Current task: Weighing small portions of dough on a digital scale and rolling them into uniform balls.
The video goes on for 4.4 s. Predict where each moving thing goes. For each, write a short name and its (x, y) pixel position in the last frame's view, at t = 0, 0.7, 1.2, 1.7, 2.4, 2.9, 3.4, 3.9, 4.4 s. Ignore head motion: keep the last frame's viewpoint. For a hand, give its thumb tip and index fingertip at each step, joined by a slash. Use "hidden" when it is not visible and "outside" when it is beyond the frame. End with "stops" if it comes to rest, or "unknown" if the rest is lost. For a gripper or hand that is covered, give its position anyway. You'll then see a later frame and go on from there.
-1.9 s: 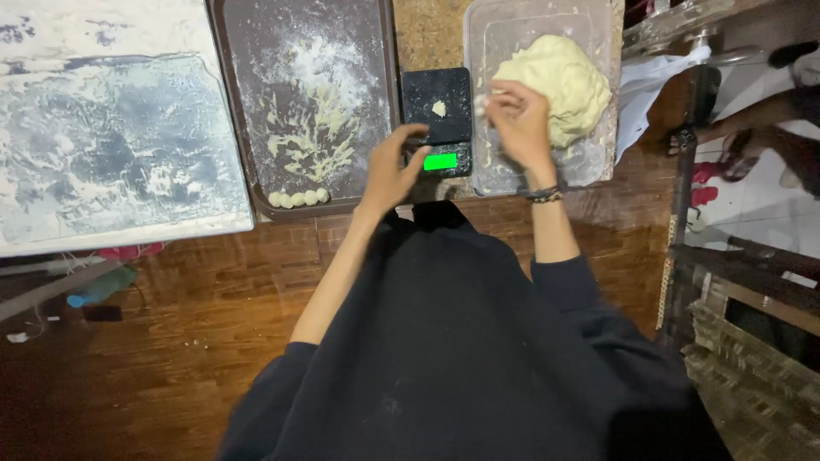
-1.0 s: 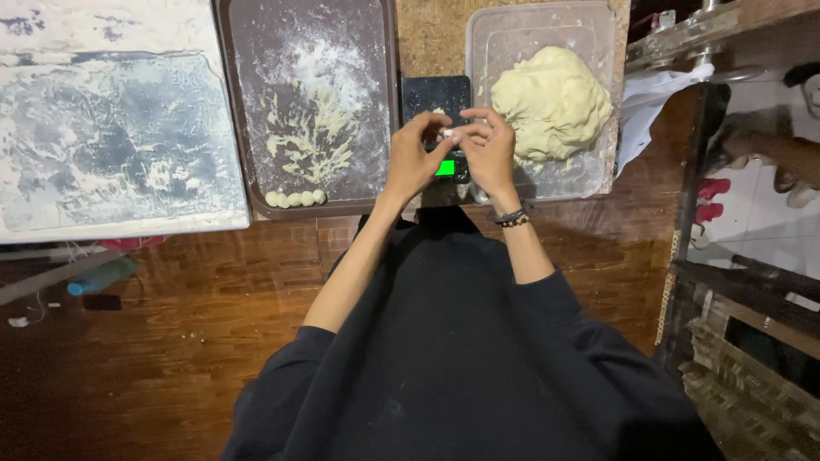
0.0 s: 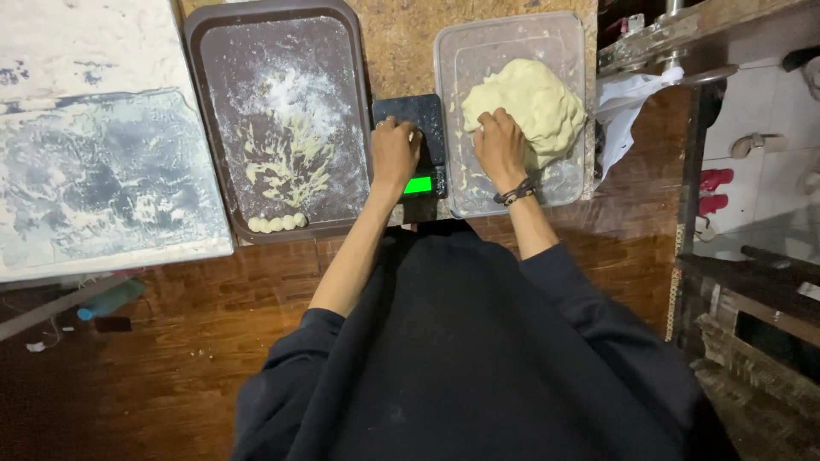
left hand: (418, 136)/(414, 135) (429, 160)/(417, 121) (401, 140)/(403, 131) (411, 136)/(409, 125) (377, 117)/(376, 113) (392, 133)/(396, 129) (409, 137)/(409, 134) (405, 111)/(406, 110) (403, 129)/(404, 120)
right hand: (480, 134)/(481, 125) (432, 143)/(427, 113) (440, 141)/(443, 121) (475, 136)/(474, 124) (461, 121)/(462, 121) (427, 143)/(425, 119) (474, 136)/(474, 129) (468, 116)/(467, 116) (416, 144)/(411, 111)

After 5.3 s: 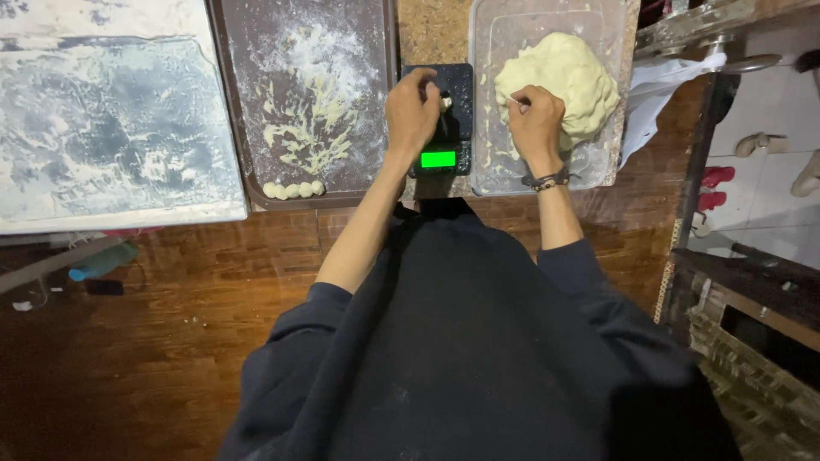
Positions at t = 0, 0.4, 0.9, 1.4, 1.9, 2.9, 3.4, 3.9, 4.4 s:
left hand: (429, 85)/(436, 74) (463, 87)/(471, 77) (453, 100)/(452, 84) (439, 112)/(448, 96) (436, 88)/(436, 80) (459, 91)/(457, 81) (433, 94)/(443, 82) (438, 102)/(444, 92) (443, 72)/(447, 67)
right hand: (507, 100)/(507, 100) (497, 92)/(502, 81) (499, 101)/(493, 89) (513, 104)/(515, 100) (512, 104)/(512, 106) (466, 105)/(471, 102) (486, 110)/(494, 102) (509, 106)/(513, 96) (504, 99)/(502, 99)

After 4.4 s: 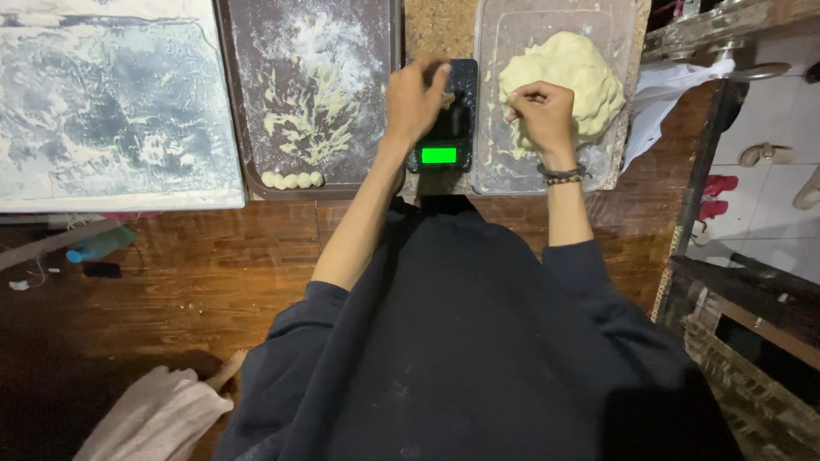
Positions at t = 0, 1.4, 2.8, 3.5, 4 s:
left hand: (448, 67)/(453, 63) (445, 69)/(445, 82) (451, 98)/(445, 102) (472, 77)/(474, 75) (448, 63)/(451, 59)
right hand: (509, 98)/(508, 98) (513, 100)/(512, 104) (507, 105)/(516, 98) (514, 88)/(516, 70) (493, 100)/(491, 63)

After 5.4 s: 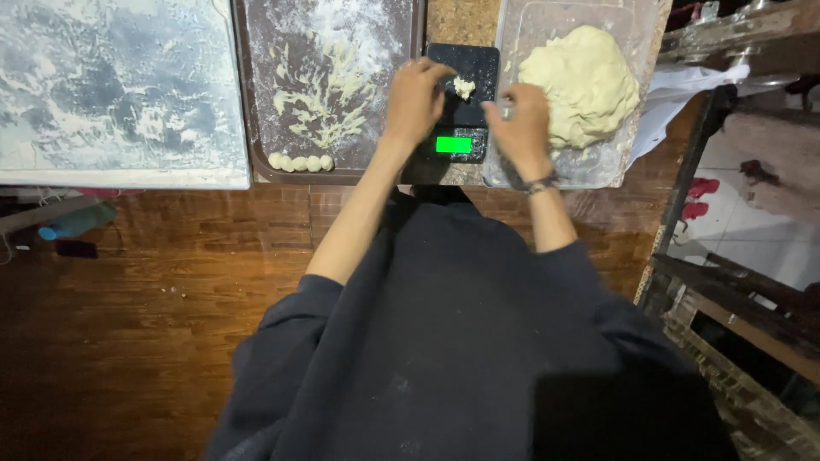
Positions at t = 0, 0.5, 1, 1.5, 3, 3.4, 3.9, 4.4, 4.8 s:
left hand: (437, 87)/(455, 73) (458, 86)/(465, 87) (461, 91)/(462, 90) (477, 95)/(467, 85) (293, 83)/(305, 90) (261, 97)/(278, 105) (277, 104)/(291, 109) (286, 103)/(302, 110) (281, 116)/(296, 122)
right hand: (483, 103)/(494, 101) (475, 98)/(475, 95) (477, 93)/(472, 98) (514, 93)/(505, 88) (502, 74)/(500, 79) (530, 108)/(543, 94) (532, 101)/(537, 105) (521, 105)/(522, 107) (497, 96)/(486, 105)

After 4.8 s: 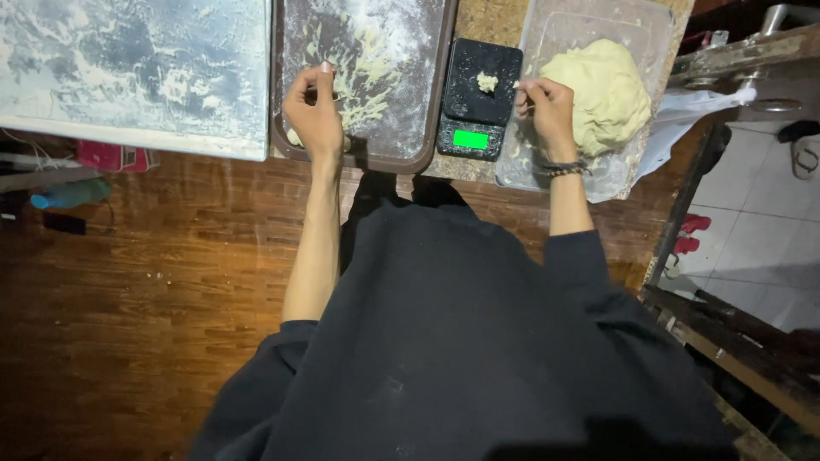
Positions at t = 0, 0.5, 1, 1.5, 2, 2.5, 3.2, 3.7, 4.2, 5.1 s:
small dough portion: (487, 82) (487, 82) (487, 82) (482, 91) (468, 110) (477, 136) hidden hidden (477, 181) (492, 83)
left hand: (323, 65)/(335, 75) (308, 80)/(320, 92) (315, 71)/(328, 84) (332, 75)/(342, 80) (456, 73)/(482, 71) (447, 79)/(519, 87) (418, 90)/(529, 50) (470, 128)/(567, 80) (390, 93)/(451, 52) (363, 97)/(350, 89)
right hand: (526, 84)/(514, 91) (487, 79)/(496, 89) (511, 65)/(511, 63) (483, 95)/(484, 88) (474, 113)/(487, 106) (529, 125)/(524, 125) (435, 256)/(452, 152) (445, 269)/(461, 174) (460, 173)/(459, 149) (637, 106)/(626, 132)

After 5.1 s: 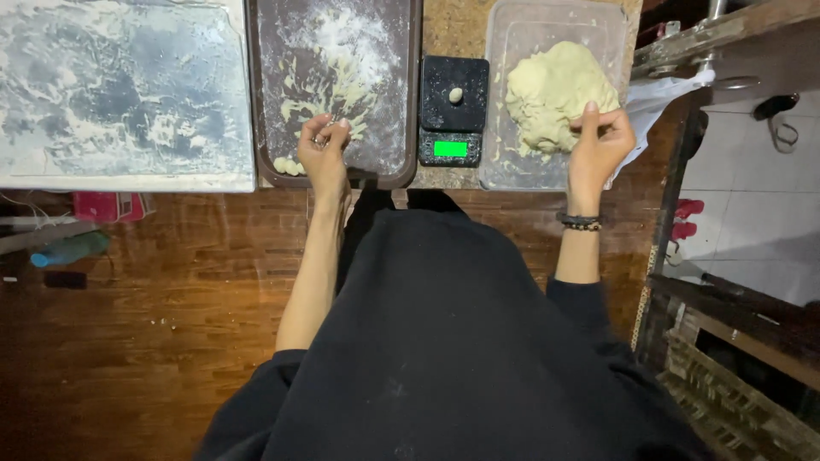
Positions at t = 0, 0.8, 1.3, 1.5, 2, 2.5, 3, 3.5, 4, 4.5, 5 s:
small dough portion: (456, 95) hidden hidden hidden (346, 156) (316, 172) (328, 165) hidden hidden hidden (388, 166)
left hand: (339, 121)/(327, 116) (277, 133)/(282, 134) (257, 131)/(272, 130) (251, 132)/(270, 129) (254, 135)/(268, 129) (301, 167)/(300, 160) (329, 173)/(334, 157) (341, 171)/(344, 158) (386, 147)/(386, 134) (410, 154)/(413, 147) (508, 109)/(510, 93)
right hand: (592, 99)/(586, 124) (447, 95)/(444, 68) (440, 98)/(441, 78) (446, 102)/(445, 91) (358, 161)/(355, 153) (330, 177)/(329, 167) (347, 172)/(340, 148) (471, 128)/(470, 116) (521, 111)/(522, 90) (550, 83)/(544, 80) (593, 82)/(620, 32)

